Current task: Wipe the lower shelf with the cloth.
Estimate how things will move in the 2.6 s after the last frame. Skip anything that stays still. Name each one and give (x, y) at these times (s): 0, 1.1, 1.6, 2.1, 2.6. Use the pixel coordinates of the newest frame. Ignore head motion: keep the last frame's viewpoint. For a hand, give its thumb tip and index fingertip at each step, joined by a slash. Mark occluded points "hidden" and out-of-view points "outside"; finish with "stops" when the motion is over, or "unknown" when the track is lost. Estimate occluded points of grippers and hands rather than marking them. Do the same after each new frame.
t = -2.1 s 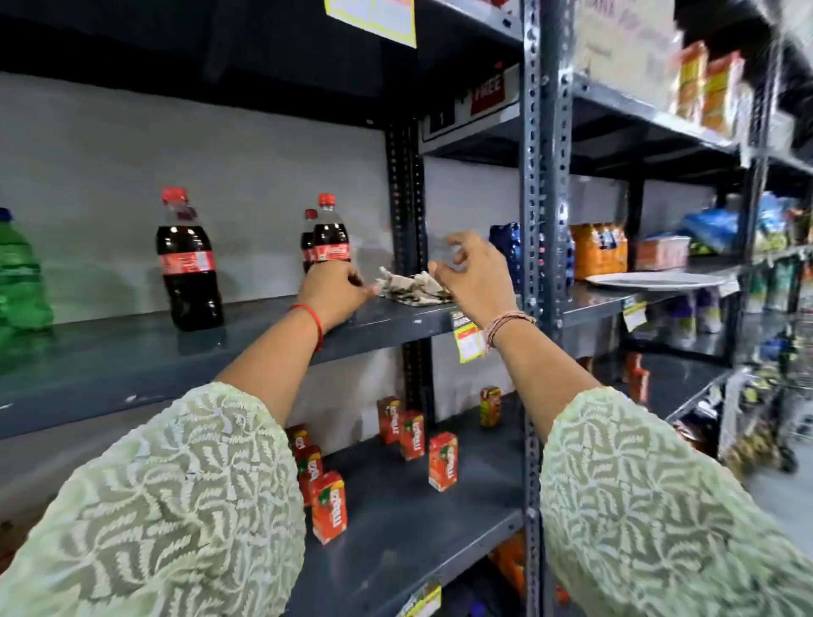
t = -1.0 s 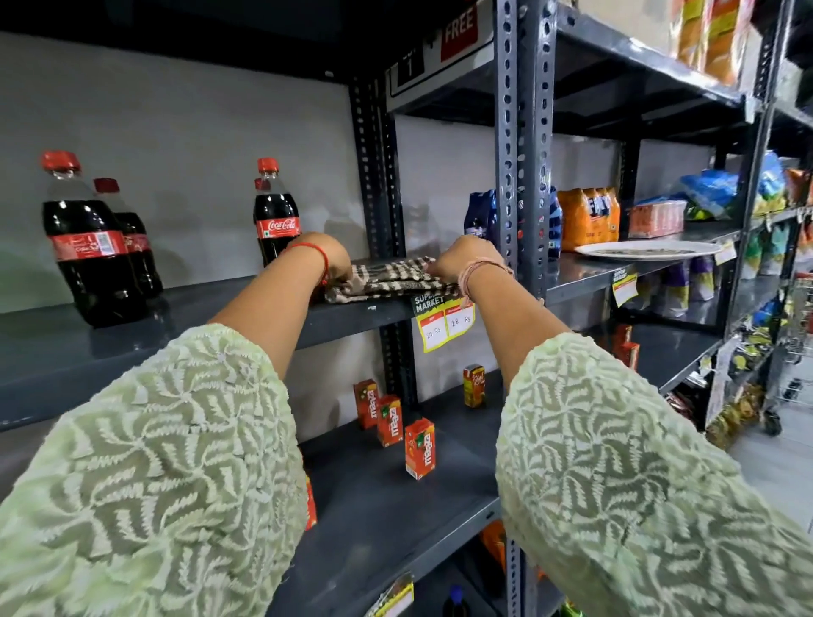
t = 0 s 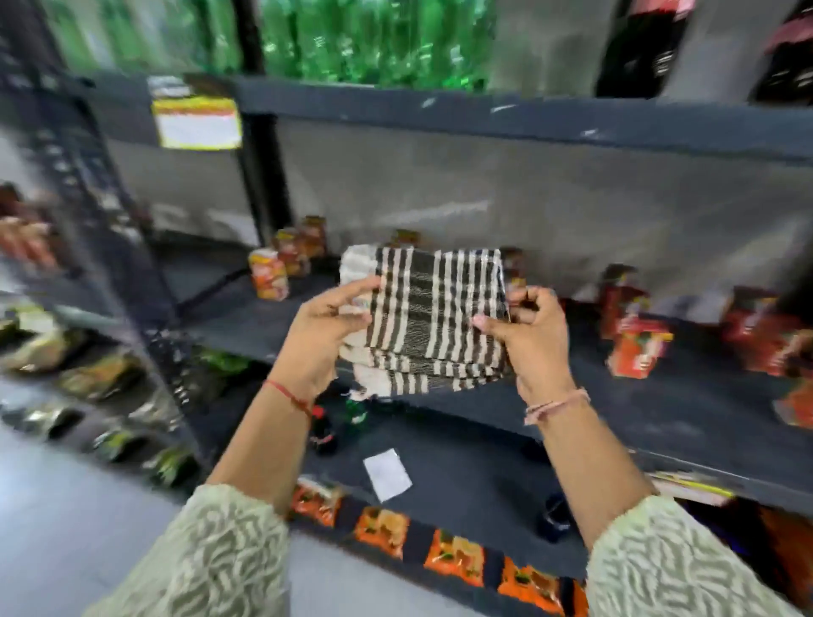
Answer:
black and white checkered cloth: (426, 318) (264, 338) (277, 339) (262, 329) (346, 351)
left hand: (371, 323)/(384, 276) (232, 331)/(232, 319) (206, 352)/(208, 322) (199, 357)/(210, 329) (250, 342)/(258, 330)
right hand: (471, 320)/(508, 299) (294, 318)/(302, 312) (239, 329)/(259, 314) (224, 321)/(224, 306) (302, 337)/(323, 321)

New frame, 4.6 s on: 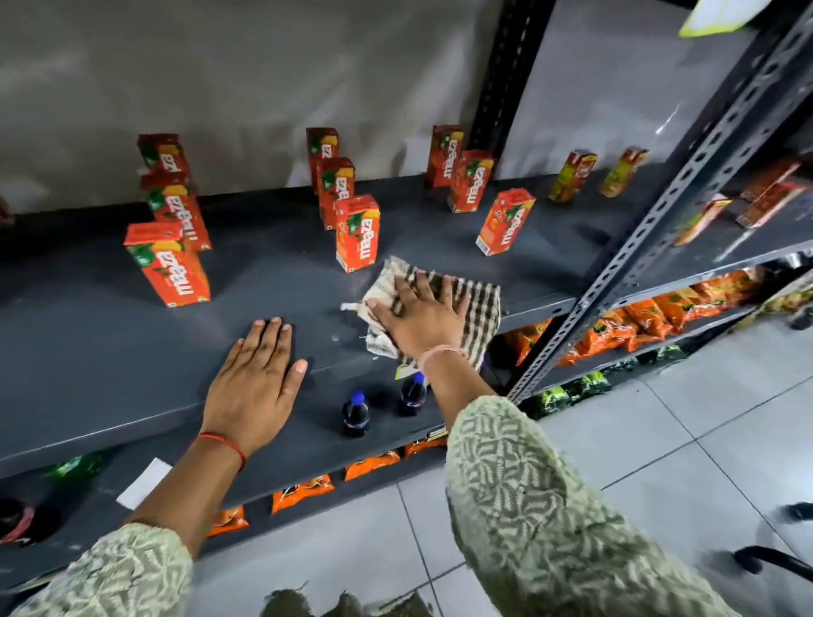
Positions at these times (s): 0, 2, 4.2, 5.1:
black and white checkered cloth: (429, 315) (406, 208) (270, 223) (330, 359)
left hand: (302, 363)/(282, 320) (326, 335)/(311, 315) (107, 377)/(100, 358) outside
right hand: (374, 300)/(400, 276) (363, 206)/(378, 193) (222, 226)/(245, 207) (302, 367)/(293, 341)

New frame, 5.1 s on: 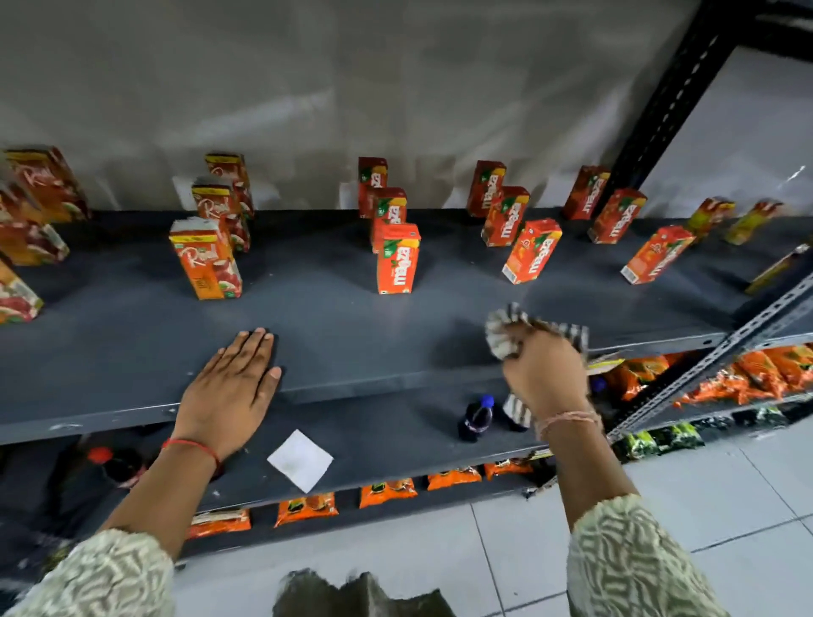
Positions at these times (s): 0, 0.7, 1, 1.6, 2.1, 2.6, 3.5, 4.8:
black and white checkered cloth: (539, 350) (316, 250) (323, 240) (262, 379) (142, 294) (137, 334) (84, 401) (546, 365)
left hand: (273, 361)/(266, 325) (143, 363)/(134, 348) (142, 364)/(136, 346) (75, 386)/(79, 349) outside outside outside (459, 371)/(436, 333)
right hand: (516, 354)/(498, 332) (271, 237)/(301, 216) (278, 235)/(293, 229) (194, 384)/(189, 349) (94, 274)/(110, 262) (71, 321)/(93, 289) outside (518, 345)/(517, 326)

